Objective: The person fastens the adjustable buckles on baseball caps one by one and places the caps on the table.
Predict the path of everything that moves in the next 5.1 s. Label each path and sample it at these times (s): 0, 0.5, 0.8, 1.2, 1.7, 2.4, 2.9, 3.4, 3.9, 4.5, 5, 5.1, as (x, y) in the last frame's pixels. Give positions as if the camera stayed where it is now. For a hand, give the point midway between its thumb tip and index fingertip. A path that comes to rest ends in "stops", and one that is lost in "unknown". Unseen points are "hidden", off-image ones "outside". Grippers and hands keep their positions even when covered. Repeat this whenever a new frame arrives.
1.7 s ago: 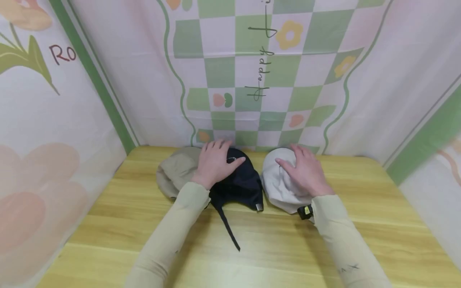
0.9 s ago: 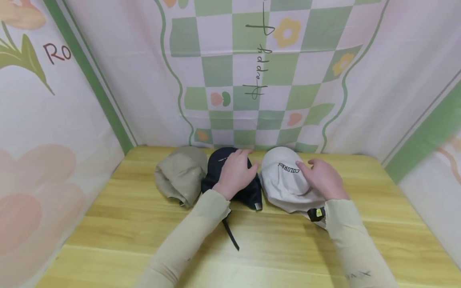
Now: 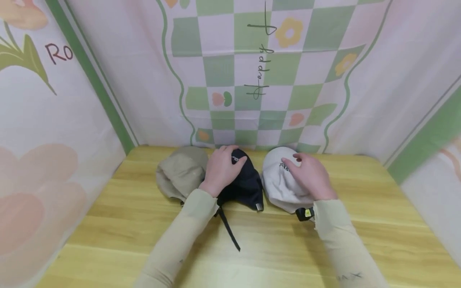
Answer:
white baseball cap: (285, 181) (285, 181) (285, 181) (288, 180) (289, 183) (292, 182) (294, 167) (296, 161) (300, 158) (302, 160) stops
left hand: (253, 153) (260, 156) (271, 159) (274, 171) (274, 180) (281, 177) (280, 157) (278, 148) (285, 161) (282, 162) (287, 164) (286, 164)
right hand: (298, 156) (308, 162) (311, 169) (314, 181) (313, 183) (317, 178) (314, 160) (318, 151) (325, 145) (333, 145) (333, 149) (332, 150)

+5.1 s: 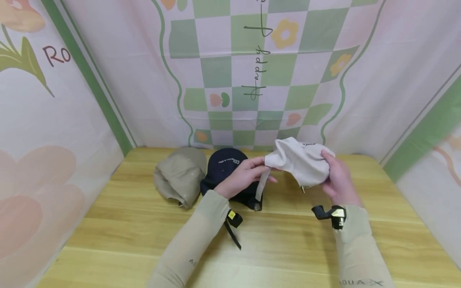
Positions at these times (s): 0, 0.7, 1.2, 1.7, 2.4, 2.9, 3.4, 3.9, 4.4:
white baseball cap: (303, 159) (296, 150) (294, 143) (295, 146) (286, 144) (287, 151) (296, 161) (290, 157) (297, 158)
left hand: (284, 164) (279, 150) (277, 150) (279, 153) (276, 148) (274, 168) (277, 183) (279, 174) (285, 167)
right hand: (329, 149) (324, 149) (316, 157) (319, 155) (321, 153) (322, 166) (323, 177) (313, 182) (315, 182)

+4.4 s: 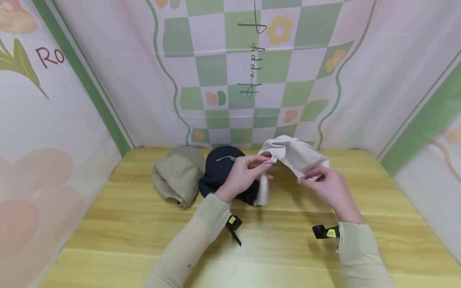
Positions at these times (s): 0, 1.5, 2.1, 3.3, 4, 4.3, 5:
white baseball cap: (294, 155) (288, 147) (277, 149) (270, 147) stops
right hand: (312, 179) (313, 166) (306, 165) (296, 165) stops

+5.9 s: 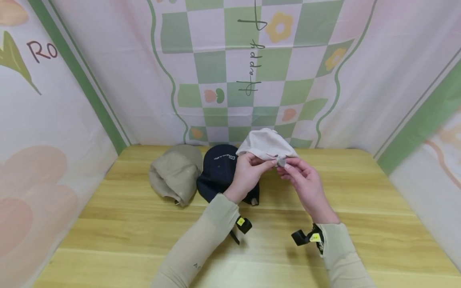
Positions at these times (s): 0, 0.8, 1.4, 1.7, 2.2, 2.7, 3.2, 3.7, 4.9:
white baseball cap: (267, 145) (268, 144) (275, 144) (274, 143) (279, 139) (279, 140) (277, 139) (277, 138) (277, 143)
left hand: (284, 159) (285, 156) (274, 148) (272, 150) (268, 143) (266, 142) (264, 144) (269, 147) (273, 148)
right hand: (293, 164) (295, 163) (301, 162) (303, 162) (308, 163) (312, 164) (314, 164) (319, 164) (303, 164)

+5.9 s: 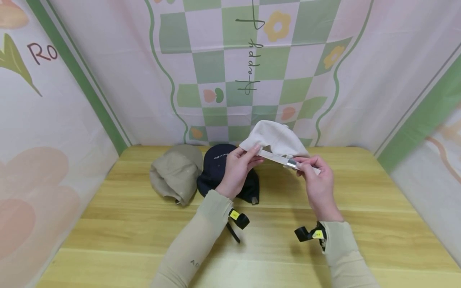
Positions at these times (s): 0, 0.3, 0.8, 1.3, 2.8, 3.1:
left hand: (269, 146) (270, 146) (271, 143) (271, 142) (261, 144) (259, 144)
right hand: (310, 166) (308, 164) (283, 180) (278, 171) (303, 153) (312, 152)

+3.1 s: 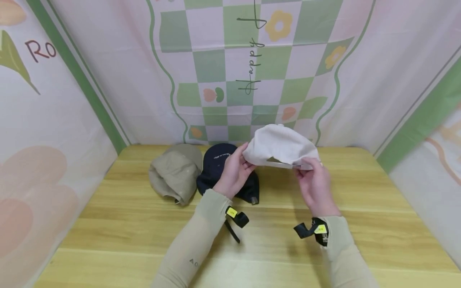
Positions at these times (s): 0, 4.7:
white baseball cap: (281, 146) (342, 185)
left hand: (260, 144) (305, 165)

